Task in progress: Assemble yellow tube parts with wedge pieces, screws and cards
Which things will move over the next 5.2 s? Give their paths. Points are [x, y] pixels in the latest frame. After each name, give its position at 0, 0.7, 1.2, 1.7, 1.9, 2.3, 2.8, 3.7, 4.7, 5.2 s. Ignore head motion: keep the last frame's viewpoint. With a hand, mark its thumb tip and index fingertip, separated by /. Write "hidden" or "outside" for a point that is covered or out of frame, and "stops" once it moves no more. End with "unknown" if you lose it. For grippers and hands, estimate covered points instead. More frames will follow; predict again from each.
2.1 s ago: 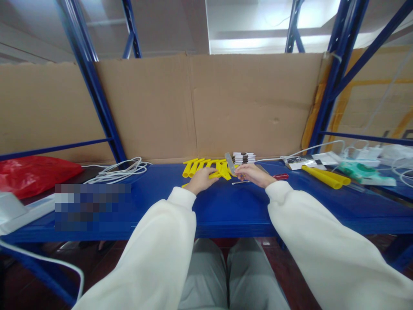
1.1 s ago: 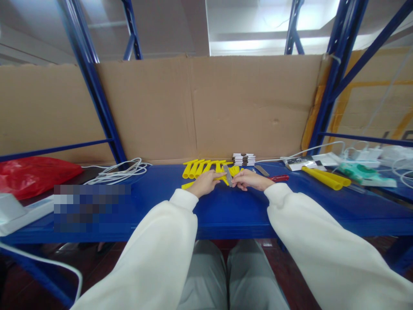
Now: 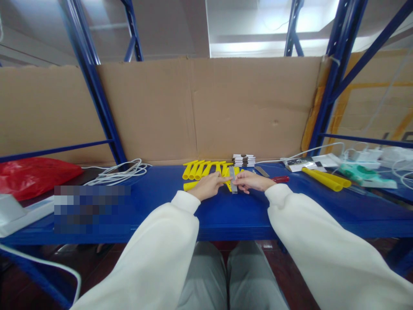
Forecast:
yellow wedge plate: hidden hidden [243, 173] [243, 173] [243, 172] [244, 169] [245, 164] [234, 177] stops
right hand: [229, 183]/[236, 185] [230, 174]/[236, 177] [247, 171]/[246, 174] [243, 176]/[246, 177] [244, 176]/[246, 173] [251, 171]/[250, 171] [244, 154]/[249, 159] [233, 168]/[237, 173] [232, 171]/[236, 175] [229, 174]/[234, 175]

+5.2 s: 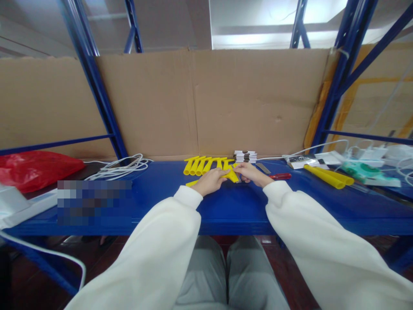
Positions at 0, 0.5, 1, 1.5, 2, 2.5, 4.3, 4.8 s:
yellow wedge plate: [233, 175] [232, 181] [234, 183] [235, 183] [235, 183] [234, 180] [236, 184] [236, 186]
small screw: hidden hidden hidden hidden hidden hidden [243, 167] [236, 173]
left hand: [226, 178]/[231, 172] [224, 180]/[231, 172] [226, 185]/[235, 179] [227, 184]/[235, 178] [227, 185]/[236, 178] [227, 180]/[233, 174] [228, 184]/[236, 179] [229, 185]/[237, 180]
right hand: [230, 170]/[235, 171] [225, 178]/[234, 178] [233, 174]/[233, 171] [233, 173]/[230, 169] [233, 174]/[232, 171] [257, 164]/[250, 163] [243, 168]/[243, 170] [234, 173]/[235, 175]

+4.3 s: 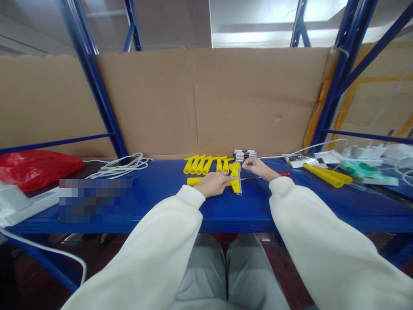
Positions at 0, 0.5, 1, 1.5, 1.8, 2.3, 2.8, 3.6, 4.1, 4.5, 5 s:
yellow wedge plate: [236, 183] [236, 184] [236, 184] [238, 186] [238, 185] [239, 185] [238, 182] [236, 179] [233, 179] [232, 176] [228, 171]
small screw: [243, 166] [235, 172] [235, 172] [236, 174] [237, 174] [236, 173] hidden hidden hidden hidden hidden
left hand: [228, 183]/[236, 178] [229, 184]/[237, 179] [229, 185]/[236, 179] [229, 185]/[237, 181] [230, 185]/[238, 181] [231, 185]/[239, 181] [231, 182]/[238, 177] [228, 179]/[233, 175] [225, 179]/[231, 170] [222, 176]/[230, 169] [217, 173]/[224, 164]
right hand: [242, 167]/[242, 168] [233, 172]/[235, 174] [233, 174]/[235, 175] [236, 175]/[236, 174] [236, 175]/[235, 171] [236, 177]/[235, 171] [235, 172]/[233, 166] [235, 174]/[230, 162] [231, 175]/[227, 160] stops

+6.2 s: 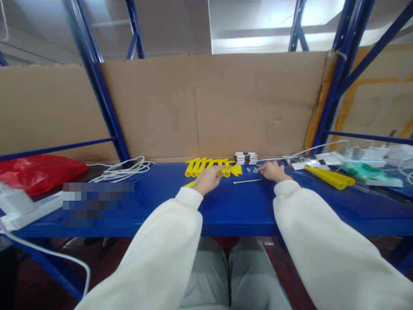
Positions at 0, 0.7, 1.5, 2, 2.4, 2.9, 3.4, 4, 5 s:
yellow tube scraper handle: [208, 178] [209, 179] [209, 177] [206, 176] [209, 174] [213, 173] [216, 187] stops
yellow wedge plate: [225, 171] [226, 172] [225, 170] [222, 165] [222, 161] [208, 151] [219, 167] [221, 169] [223, 171]
left hand: [220, 173]/[225, 166] [223, 174]/[228, 169] [222, 173]/[227, 167] [219, 169]/[224, 163] [221, 164]/[226, 157] [218, 147]/[213, 156] [225, 169]/[224, 168] [226, 174]/[225, 174] unknown
right hand: [262, 170]/[256, 170] [256, 173]/[252, 174] [255, 176]/[253, 178] [255, 177]/[253, 178] [255, 176]/[252, 178] [254, 175]/[253, 178] [254, 175]/[253, 176] [256, 174]/[252, 174] [258, 175]/[257, 176]

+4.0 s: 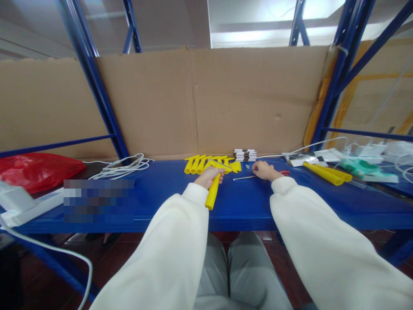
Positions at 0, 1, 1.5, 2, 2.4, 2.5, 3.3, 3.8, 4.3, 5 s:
small screw: hidden hidden [256, 172] [254, 169] [236, 168] stops
right hand: [255, 171]/[251, 171] [257, 172]/[256, 173] [257, 174]/[256, 174] [254, 169]/[252, 170] [233, 170]/[236, 170] [233, 171]/[236, 171] [231, 171]/[236, 172] [231, 169]/[236, 171] [230, 170]/[234, 166] [233, 171]/[237, 171]

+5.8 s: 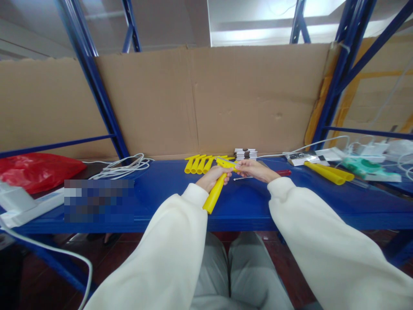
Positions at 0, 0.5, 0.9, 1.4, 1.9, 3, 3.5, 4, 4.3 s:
red-handled screwdriver: [269, 175] [269, 175] [267, 175] [265, 170] [261, 165] hidden hidden [261, 165] [260, 163]
left hand: [235, 170]/[231, 170] [229, 166]/[227, 167] [226, 168]/[226, 167] [227, 168]/[224, 168] [226, 172]/[225, 172] stops
right hand: [233, 168]/[236, 168] [241, 160]/[244, 162] [267, 175]/[270, 175] [266, 172]/[268, 171] [264, 165]/[264, 162] unknown

